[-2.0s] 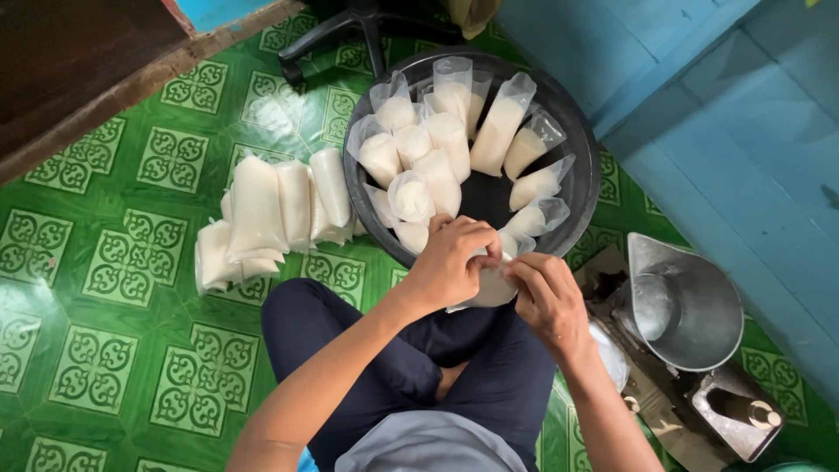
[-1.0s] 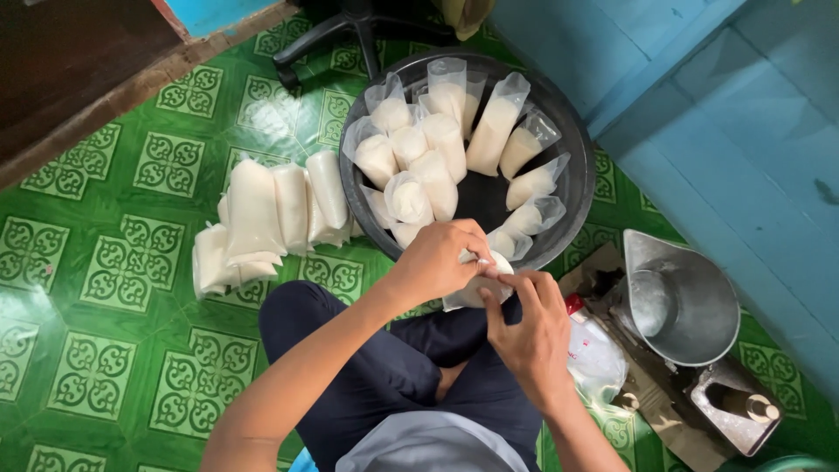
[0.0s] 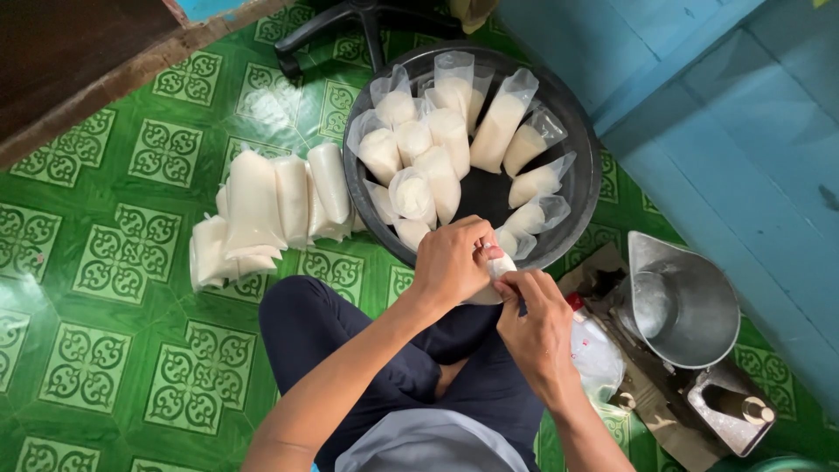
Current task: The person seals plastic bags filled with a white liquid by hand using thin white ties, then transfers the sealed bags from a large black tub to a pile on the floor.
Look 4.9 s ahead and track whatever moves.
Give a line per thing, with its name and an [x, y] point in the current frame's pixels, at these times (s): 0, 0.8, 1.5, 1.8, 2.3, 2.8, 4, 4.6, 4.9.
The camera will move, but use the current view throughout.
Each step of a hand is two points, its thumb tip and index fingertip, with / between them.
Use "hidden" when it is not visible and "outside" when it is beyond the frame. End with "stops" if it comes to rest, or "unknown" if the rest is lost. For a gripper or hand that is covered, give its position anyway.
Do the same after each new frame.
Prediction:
large plastic bag with white filling: [493, 279] [482, 287] [560, 226] [658, 167] [586, 206] [505, 261] [483, 243] [454, 248] [406, 274]
left hand: [497, 249]/[484, 255] [498, 309]/[473, 250] [518, 338]/[479, 282] [502, 346]/[486, 286] [499, 356]/[463, 280] [539, 312]/[507, 232] [493, 323]/[454, 205] [415, 352]/[404, 319] [366, 332]/[355, 276]
right hand: [495, 278]/[501, 284] [522, 309]/[498, 330] [615, 216]/[525, 182] [582, 249]/[633, 147] [639, 221]/[558, 147] [527, 235]/[464, 226] [443, 320]/[476, 278] [437, 320]/[459, 275] [400, 340]/[417, 296]

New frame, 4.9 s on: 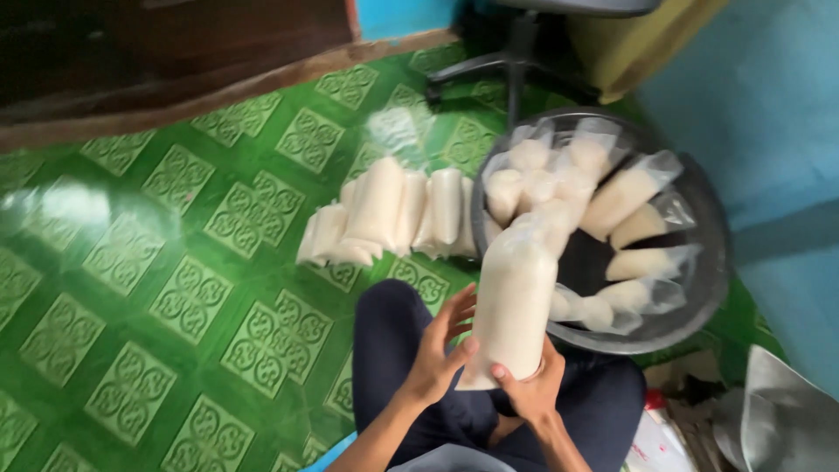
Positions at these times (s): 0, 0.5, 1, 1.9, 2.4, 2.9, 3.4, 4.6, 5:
large plastic bag with white filling: [511, 304] [432, 303] [371, 248] [439, 196] stops
small tied white plastic bag: [329, 231] [329, 231] [329, 231] [329, 231] [329, 231] [339, 229] [316, 248] [290, 296] [290, 296]
small tied white plastic bag: [309, 239] [309, 239] [309, 239] [309, 239] [309, 239] [319, 232] [285, 258] [255, 308] [255, 308]
left hand: [480, 344]/[475, 290] [417, 278]/[427, 276] [361, 225]/[367, 229] [453, 195]/[419, 178] [387, 182]/[371, 161] [353, 236]/[329, 215] [326, 253]/[291, 239] [365, 270]/[318, 246] [389, 268]/[352, 251]
right hand: [494, 365]/[515, 328] [456, 350]/[452, 324] [403, 346]/[418, 309] [404, 338]/[416, 305] [407, 229]/[432, 186] [414, 229]/[435, 188] [415, 226]/[437, 185] [412, 225]/[433, 185] [410, 223]/[431, 182]

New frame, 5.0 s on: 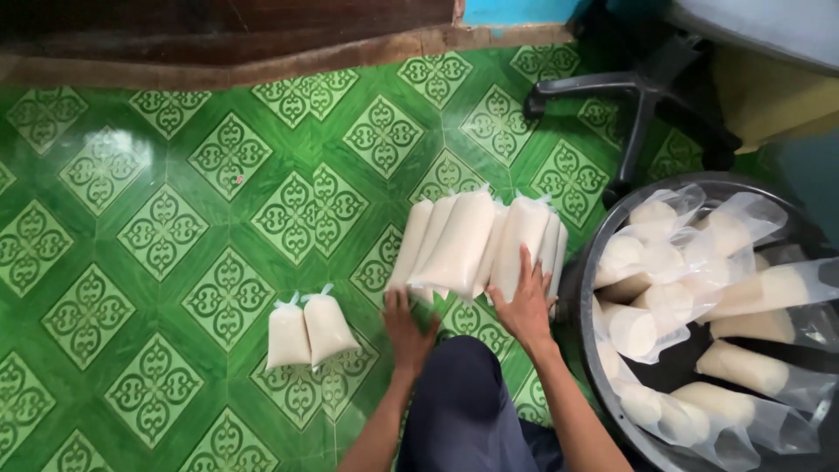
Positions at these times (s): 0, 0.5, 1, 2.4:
large plastic bag with white filling: [519, 245] [517, 242] [520, 162] [492, 149]
left hand: [445, 321]/[407, 294] [434, 360]/[412, 328] stops
right hand: [490, 289]/[526, 246] [495, 253]/[537, 222] [502, 170]/[535, 128] [434, 231]/[485, 196]

